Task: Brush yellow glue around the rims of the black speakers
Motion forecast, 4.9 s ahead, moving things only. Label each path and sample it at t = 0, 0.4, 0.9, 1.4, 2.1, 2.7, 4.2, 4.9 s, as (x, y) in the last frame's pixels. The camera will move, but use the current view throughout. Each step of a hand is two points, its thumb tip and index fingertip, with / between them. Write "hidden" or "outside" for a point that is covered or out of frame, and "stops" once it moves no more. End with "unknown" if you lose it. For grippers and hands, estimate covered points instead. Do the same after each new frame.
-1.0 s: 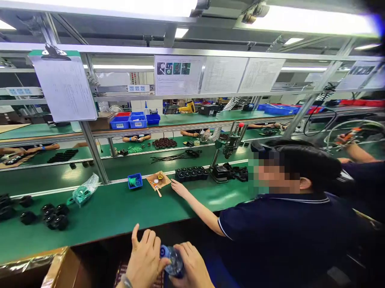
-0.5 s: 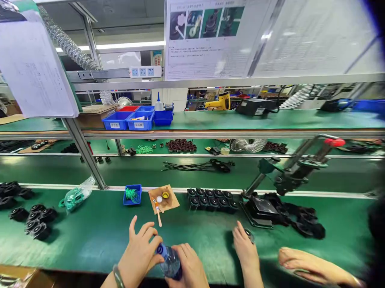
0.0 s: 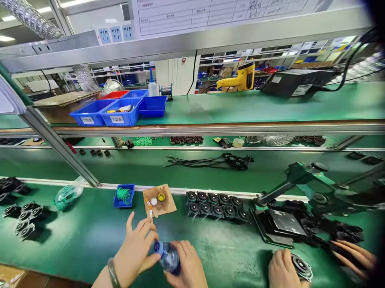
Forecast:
clear plastic bottle: (169, 258) (176, 232) (173, 213) (173, 212) (174, 210) (176, 207) (174, 202) (174, 203)
blue bottle cap: (158, 247) (129, 211) (115, 217) (112, 217) (109, 224) (105, 228) (103, 231) (103, 233)
left hand: (153, 251)/(155, 243) (125, 210)/(132, 210) (111, 215)/(117, 217) (109, 215)/(115, 218) (105, 223)/(112, 225) (102, 227)/(109, 229) (100, 230)/(107, 232) (99, 232)/(107, 234)
right hand: (172, 270)/(169, 247) (176, 240)/(177, 225) (172, 214)/(175, 210) (171, 212)/(176, 208) (172, 211)/(176, 205) (174, 208)/(177, 202) (173, 203)/(176, 197) (173, 205)/(176, 199)

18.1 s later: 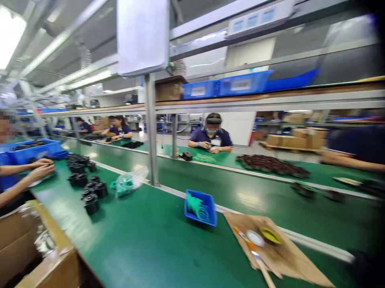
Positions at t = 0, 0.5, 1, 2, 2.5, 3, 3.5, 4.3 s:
plastic bag of green rings: (129, 182) (129, 182) (129, 182) (133, 179) (128, 178) (133, 177) (137, 177) (138, 179)
small blue bin of green rings: (200, 208) (200, 208) (200, 208) (200, 208) (200, 208) (196, 204) (194, 207) (161, 190)

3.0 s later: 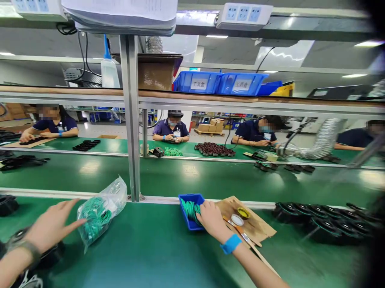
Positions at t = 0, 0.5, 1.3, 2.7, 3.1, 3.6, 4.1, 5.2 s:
plastic bag of green rings: (105, 206) (109, 200) (115, 206) stops
small blue bin of green rings: (192, 211) (189, 214) (156, 212) stops
cluster of black speakers: (33, 258) (33, 258) (24, 285) (94, 269) (79, 281) (135, 287) (139, 285) (146, 274)
green rubber ring: hidden hidden hidden hidden hidden hidden (154, 210) outside
right hand: (200, 211)/(201, 211) (201, 208)/(196, 203) outside/(18, 267) (101, 280)/(90, 260) outside/(74, 264) outside/(130, 256) (156, 210)/(158, 206) outside/(198, 287)

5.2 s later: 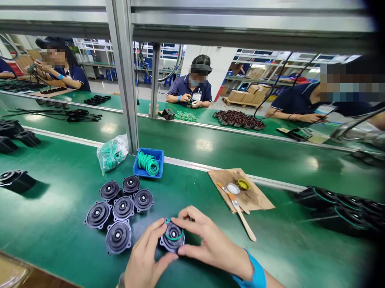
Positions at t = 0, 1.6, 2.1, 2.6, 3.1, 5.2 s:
wooden-handled glue brush: (242, 217) (242, 217) (251, 211) (284, 196) (254, 199) (239, 165)
right hand: (177, 248)/(169, 222) (198, 266)/(186, 256) (254, 219)/(245, 207) (280, 197)/(278, 203) (261, 207)/(256, 211) (236, 164)/(229, 167)

